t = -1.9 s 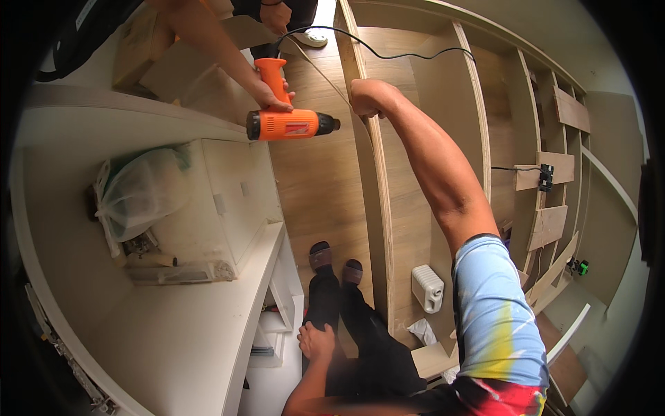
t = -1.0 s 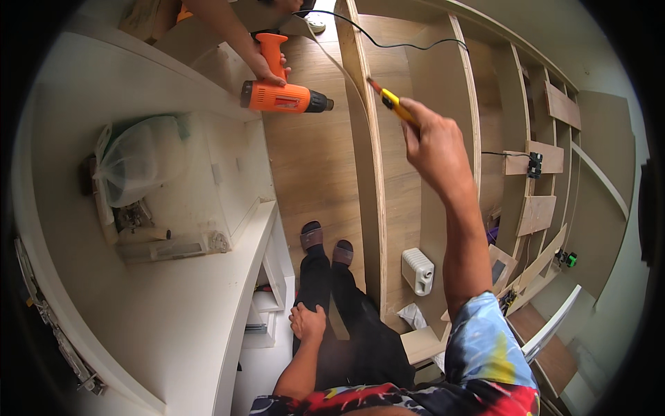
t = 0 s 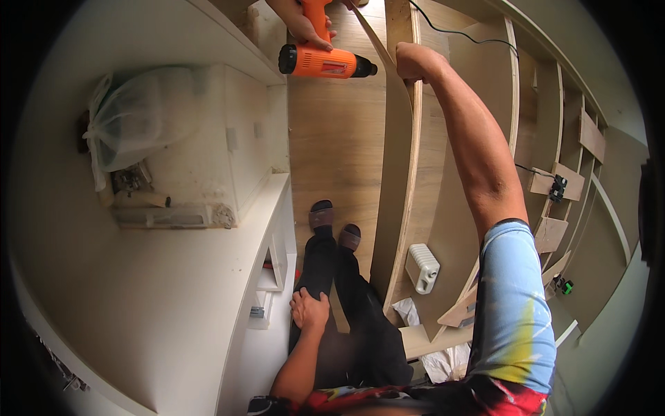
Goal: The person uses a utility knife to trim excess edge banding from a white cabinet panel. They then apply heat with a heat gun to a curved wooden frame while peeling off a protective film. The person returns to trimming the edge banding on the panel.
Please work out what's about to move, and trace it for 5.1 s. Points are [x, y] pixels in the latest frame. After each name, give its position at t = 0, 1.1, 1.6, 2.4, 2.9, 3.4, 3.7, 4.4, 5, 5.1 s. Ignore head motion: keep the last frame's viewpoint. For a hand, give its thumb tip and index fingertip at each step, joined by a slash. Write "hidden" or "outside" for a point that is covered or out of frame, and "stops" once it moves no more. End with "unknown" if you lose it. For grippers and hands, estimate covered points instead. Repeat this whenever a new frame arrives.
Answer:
yellow utility knife: hidden [422, 145] [416, 139] [416, 158] [411, 162] [412, 163] [411, 170] [408, 189] [406, 187] [407, 192]
left hand: [321, 295]/[303, 291] [318, 296]/[300, 292] [321, 303]/[301, 297] [317, 306]/[299, 299] stops
right hand: [410, 71]/[406, 73] [434, 168]/[431, 154] [417, 163]/[420, 141] [423, 179]/[420, 155] [414, 185]/[412, 164] [418, 189]/[417, 163] [414, 200]/[414, 174] [410, 216]/[410, 193] stops

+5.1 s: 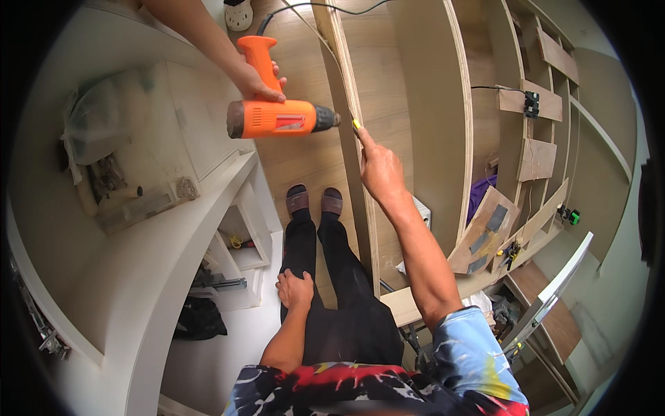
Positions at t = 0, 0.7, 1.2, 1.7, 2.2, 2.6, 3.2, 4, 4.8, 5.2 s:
yellow utility knife: [356, 126] [368, 78] [330, 37] [358, 97] [321, 24] [339, 60] hidden hidden [341, 70] [359, 108]
left hand: [304, 275]/[287, 273] [304, 262]/[282, 261] [306, 266]/[287, 263] [304, 263]/[286, 262] [304, 263]/[286, 263] [305, 260]/[288, 260] [306, 265]/[288, 265] [306, 262]/[288, 262] [303, 260]/[285, 260] [309, 273]/[291, 271]
right hand: [366, 152]/[362, 129] [385, 102]/[378, 80] [339, 50]/[335, 45] [376, 105]/[362, 98] [333, 29]/[330, 27] [355, 64]/[355, 66] [317, 23]/[318, 25] [325, 18]/[324, 23] [360, 71]/[358, 73] [371, 123]/[362, 110]

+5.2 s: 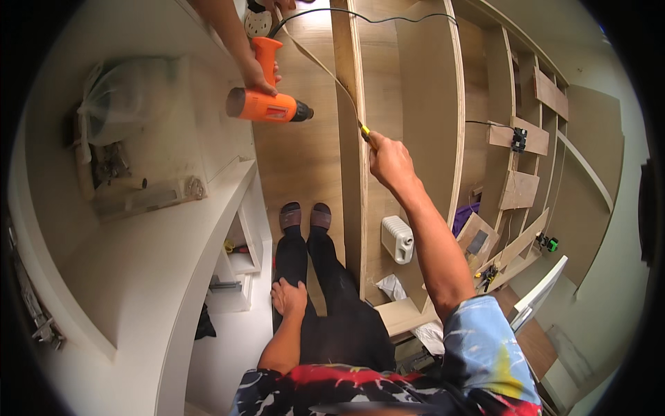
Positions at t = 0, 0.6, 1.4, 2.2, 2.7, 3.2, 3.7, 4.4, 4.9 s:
yellow utility knife: [366, 133] [363, 146] [365, 145] [363, 142] [368, 164] [364, 166] [364, 172] [364, 177] [362, 184]
left hand: [299, 282]/[281, 279] [297, 293]/[280, 287] [302, 303]/[284, 298] stops
right hand: [375, 148]/[368, 135] [371, 169]/[367, 149] [370, 159]/[370, 141] [370, 158]/[365, 140] [373, 180]/[368, 161] [370, 185]/[365, 164] [372, 195]/[367, 171] [370, 199]/[367, 178] [367, 209]/[366, 186]

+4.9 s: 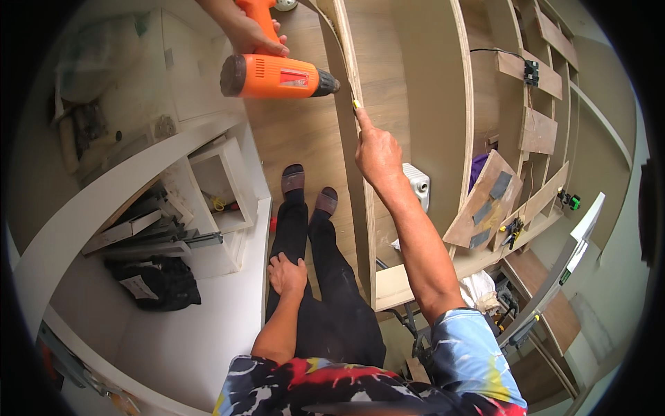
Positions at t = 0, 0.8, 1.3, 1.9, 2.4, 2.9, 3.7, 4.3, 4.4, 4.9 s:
yellow utility knife: [356, 106] [365, 43] [328, 3] [352, 68] [360, 120] [373, 130] [362, 61] [352, 18] [334, 5] [338, 33]
left hand: [300, 262]/[281, 256] [298, 256]/[280, 252] [298, 259]/[281, 256] [300, 257]/[282, 255] [300, 258]/[281, 254] [306, 254]/[284, 249] [301, 243]/[281, 240] [298, 239]/[279, 237] [297, 239]/[278, 237] [296, 244]/[276, 242]
right hand: [365, 134]/[362, 108] [383, 64]/[374, 44] [336, 6]/[335, 5] [367, 84]/[355, 72] [371, 154]/[366, 126] [385, 156]/[380, 129] [333, 12]/[332, 11] [374, 38]/[360, 33] [350, 10]/[340, 7] [325, 21]/[325, 22]

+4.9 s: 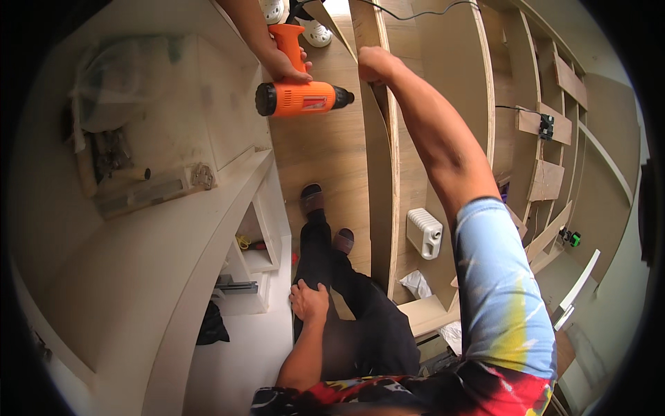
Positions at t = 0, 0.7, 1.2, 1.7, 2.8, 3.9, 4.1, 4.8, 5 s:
yellow utility knife: [384, 98] [382, 133] [378, 128] hidden hidden hidden hidden hidden [397, 149]
beige edge banding strip: [348, 50] [356, 81] [347, 70] [346, 74] [352, 73] [336, 85] [333, 87] [331, 111] [327, 122]
left hand: [319, 287]/[300, 283] [377, 115]/[364, 105] [363, 104]/[357, 100] [354, 113]/[352, 110] [359, 112]/[360, 105] [348, 126]/[343, 126] [346, 129]/[341, 130] [341, 145]/[336, 146] [337, 148]/[332, 149]
right hand: [367, 74]/[365, 73] [385, 150]/[379, 134] [385, 155]/[382, 137] [370, 69]/[367, 70] [371, 77]/[372, 75] [372, 89]/[369, 89] [362, 99]/[361, 99] [371, 118]/[369, 120] [416, 142]/[401, 141]

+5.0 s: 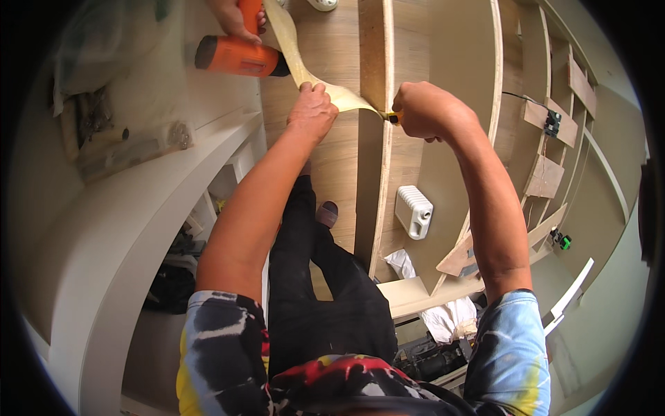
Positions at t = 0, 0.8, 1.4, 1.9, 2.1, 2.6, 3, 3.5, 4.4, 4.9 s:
yellow utility knife: [392, 116] [391, 126] [392, 139] [385, 132] [383, 129] [394, 107] [402, 129] [411, 156] [404, 287] [511, 342]
beige edge banding strip: [320, 85] [336, 111] [335, 104] [325, 119] [319, 124] [316, 124] [313, 127] [326, 152] [453, 349] [438, 390]
left hand: [327, 112]/[321, 112] [329, 129]/[325, 110] [342, 122]/[348, 117] [340, 134]/[343, 132] [338, 136]/[340, 136] [334, 137]/[342, 131] [333, 138]/[335, 138] [326, 158]/[328, 151] [335, 161]/[322, 120] [298, 297]/[294, 282]
right hand: [413, 111]/[397, 108] [409, 127]/[404, 129] [410, 151]/[400, 141] [360, 94]/[361, 98] [404, 123]/[397, 123] [412, 103]/[400, 100] [357, 105]/[357, 107] [430, 161]/[418, 152] [397, 306]/[399, 293] [491, 356]/[494, 344]

